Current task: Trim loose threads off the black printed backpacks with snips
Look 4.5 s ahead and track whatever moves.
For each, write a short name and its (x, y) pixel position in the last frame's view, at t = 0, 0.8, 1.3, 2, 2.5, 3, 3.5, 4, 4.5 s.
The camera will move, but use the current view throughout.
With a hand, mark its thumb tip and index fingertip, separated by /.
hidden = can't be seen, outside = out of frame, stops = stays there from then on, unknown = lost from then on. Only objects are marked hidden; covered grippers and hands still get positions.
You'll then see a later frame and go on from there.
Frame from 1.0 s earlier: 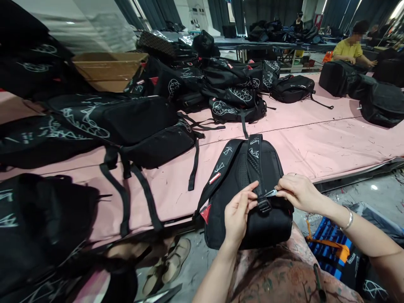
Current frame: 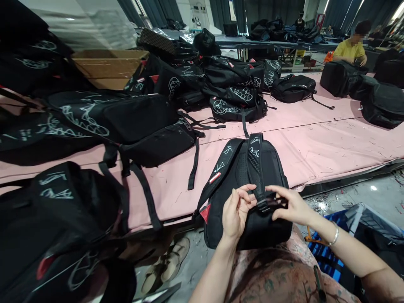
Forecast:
thread snips: (278, 202) (287, 202) (272, 193) (275, 189) (276, 199) (276, 200) (277, 199) (281, 196) (282, 192)
left hand: (236, 189)/(248, 202) (252, 184)/(252, 188) (257, 187)/(254, 193) (255, 186)/(253, 193) (258, 182)/(257, 186) (259, 194)/(261, 191) (268, 202)/(264, 191) (272, 200)/(270, 187) (272, 199)/(266, 181)
right hand: (269, 213)/(267, 192) (283, 205)/(283, 192) (276, 194)/(275, 193) (277, 191)/(276, 189) (265, 205)/(271, 208) (266, 205)/(274, 208) (266, 203)/(272, 206) (283, 191)/(274, 190) (277, 191)/(276, 195)

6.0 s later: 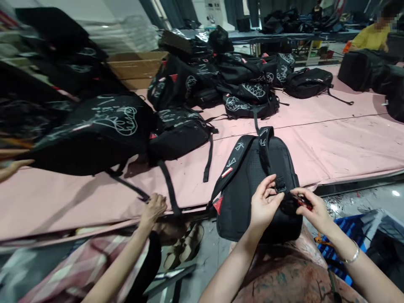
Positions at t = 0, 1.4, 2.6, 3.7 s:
black printed backpack: (259, 185) (251, 192) (261, 187) (267, 187)
thread snips: (300, 200) (315, 212) (293, 198) (294, 198)
left hand: (283, 195)/(274, 177) (249, 196)/(250, 197) (275, 206)/(278, 207) (280, 206)/(277, 200)
right hand: (292, 207)/(290, 195) (311, 216)/(311, 214) (293, 198)/(290, 196) (296, 200)/(292, 197)

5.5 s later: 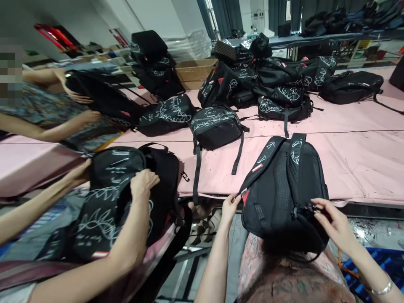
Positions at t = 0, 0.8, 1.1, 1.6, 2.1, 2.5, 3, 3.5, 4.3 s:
black printed backpack: (284, 194) (314, 198) stops
thread snips: (314, 208) (372, 199) (335, 192) (292, 184) (284, 186) (288, 183) (284, 186) (283, 186) (295, 187)
left hand: (240, 192)/(239, 194) (268, 200)/(264, 187) (278, 202)/(273, 189) (273, 192)/(275, 190) (276, 193)/(278, 192) (275, 191)/(276, 190) (276, 192)/(277, 191) (271, 190)/(273, 190) (275, 191)/(276, 184)
right hand: (317, 214)/(313, 201) (369, 203)/(373, 195) (330, 195)/(330, 186) (288, 186)/(286, 184) (282, 185)/(281, 190) (293, 185)/(291, 182) (287, 188)/(287, 189) (287, 188)/(286, 186) (299, 189)/(299, 186)

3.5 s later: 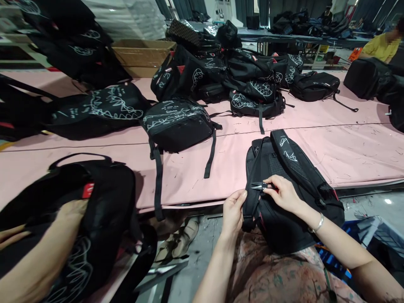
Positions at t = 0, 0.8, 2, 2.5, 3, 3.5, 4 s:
black printed backpack: (290, 194) (289, 193) (286, 192) (287, 193) (287, 193) (286, 198) (286, 203)
thread snips: (261, 186) (273, 185) (264, 186) (272, 188) (274, 190) (300, 180) (302, 192)
left hand: (249, 193)/(251, 192) (253, 192)/(254, 184) (253, 186)/(256, 188) (255, 194)/(255, 198) (255, 186)/(255, 185) (250, 191)/(246, 184) (245, 210)/(248, 191)
right hand: (265, 188)/(264, 186) (277, 186)/(277, 183) (267, 186)/(267, 188) (276, 190)/(275, 187) (278, 192)/(278, 190) (302, 182)/(298, 173) (302, 192)/(301, 182)

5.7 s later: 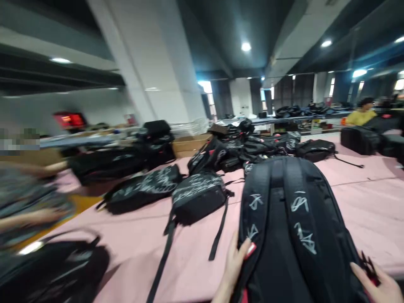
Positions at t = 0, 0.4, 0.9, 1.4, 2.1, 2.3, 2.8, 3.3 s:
black printed backpack: (297, 237) (280, 220) (292, 220) (299, 221) (282, 219) (285, 215) (284, 226) (274, 229)
thread snips: (369, 269) (321, 293) (330, 241) (313, 208) (301, 231) (329, 195) (334, 195) (295, 197)
left hand: (247, 236)/(244, 222) (247, 210)/(240, 189) (294, 198)/(286, 187) (291, 184)/(290, 189) (242, 173)/(244, 180) (259, 204)/(258, 199) (259, 204)/(257, 193) (255, 180)/(262, 177)
right hand: (353, 269)/(354, 253) (313, 290)/(308, 273) (333, 248)/(325, 232) (307, 207)/(306, 205) (298, 233)/(302, 220) (323, 193)/(327, 195) (325, 195)/(326, 189) (289, 199)/(290, 195)

